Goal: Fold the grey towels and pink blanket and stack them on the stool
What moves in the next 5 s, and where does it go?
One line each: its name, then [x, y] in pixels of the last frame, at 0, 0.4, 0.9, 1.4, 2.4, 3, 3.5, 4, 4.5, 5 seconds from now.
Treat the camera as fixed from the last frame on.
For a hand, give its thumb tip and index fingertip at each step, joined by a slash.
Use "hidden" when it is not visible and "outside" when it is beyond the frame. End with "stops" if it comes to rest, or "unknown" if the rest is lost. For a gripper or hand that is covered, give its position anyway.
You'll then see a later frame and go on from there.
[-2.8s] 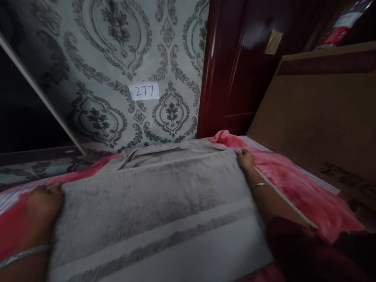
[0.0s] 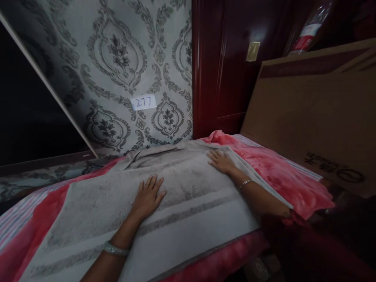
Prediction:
left hand: [164, 192]/[162, 179] [166, 193]/[163, 181] [148, 198]/[151, 184] [99, 181]/[96, 178] [146, 219]/[138, 197] [133, 207]/[121, 195] [136, 209]/[128, 196] [135, 208]/[127, 195] [134, 205]/[128, 192] [134, 205]/[131, 194]
right hand: [208, 162]/[206, 155] [207, 165]/[206, 158] [167, 203]/[161, 192] [168, 204]/[161, 192] [150, 191]/[143, 184] [128, 212]/[118, 204] [151, 198]/[144, 186] [190, 166]/[189, 157] [233, 166]/[234, 157] [252, 179]/[251, 169]

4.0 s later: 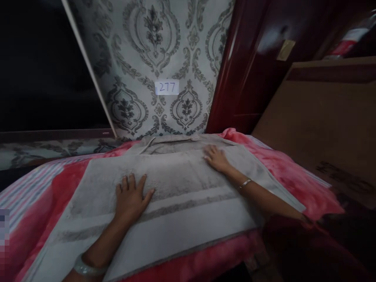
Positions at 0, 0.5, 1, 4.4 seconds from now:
grey striped towel: [179, 196] [179, 196] [179, 196] [219, 203]
left hand: [150, 190]/[142, 177] [151, 186]/[143, 174] [153, 186]/[147, 176] [127, 191]/[134, 183]
right hand: [204, 158]/[203, 149] [248, 163]/[249, 155] [266, 178]/[265, 168] [204, 183]/[202, 179]

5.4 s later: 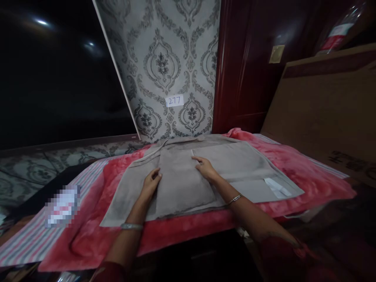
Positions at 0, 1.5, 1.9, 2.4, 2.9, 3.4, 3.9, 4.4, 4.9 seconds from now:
left hand: [162, 174]/[160, 170] [168, 182]/[168, 173] [169, 183]/[169, 174] [171, 183]/[170, 172] [171, 183]/[169, 172] [172, 182]/[170, 173] [193, 207]/[196, 189] [191, 207]/[196, 191] [182, 162]/[187, 160]
right hand: [196, 170]/[191, 159] [196, 153]/[197, 148] [199, 156]/[198, 149] [206, 175]/[206, 160] [209, 182]/[207, 172] [183, 205]/[177, 189] [189, 173]/[182, 166] [187, 155]/[185, 150] [178, 184]/[171, 172]

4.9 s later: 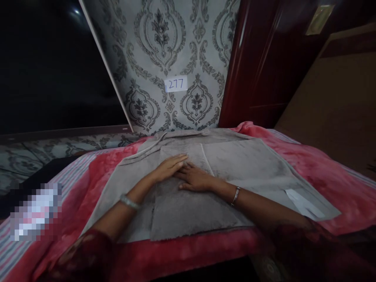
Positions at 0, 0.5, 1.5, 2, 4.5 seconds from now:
grey striped towel: [216, 180] [216, 180] [216, 180] [216, 180] [193, 201]
left hand: [183, 164]/[188, 160] [185, 161]/[188, 155] [197, 155]/[202, 150] [175, 161]/[180, 157] unknown
right hand: [177, 191]/[169, 174] [190, 256]/[169, 235] [208, 253]/[184, 226] [164, 214]/[153, 197] [115, 264]/[122, 231]

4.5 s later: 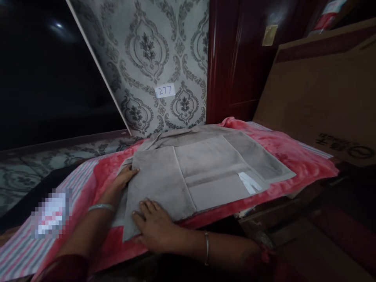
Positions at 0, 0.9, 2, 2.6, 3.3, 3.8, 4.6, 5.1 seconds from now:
grey striped towel: [188, 176] [193, 171] [196, 168] [196, 168] [193, 173] [193, 176] [176, 182] [169, 182]
right hand: [134, 235]/[135, 213] [185, 196]/[172, 191] [188, 205]/[181, 190] [244, 168]/[247, 165] [256, 167]/[254, 167] [252, 168]/[252, 166] [157, 222]/[144, 206] [142, 219]/[131, 213]

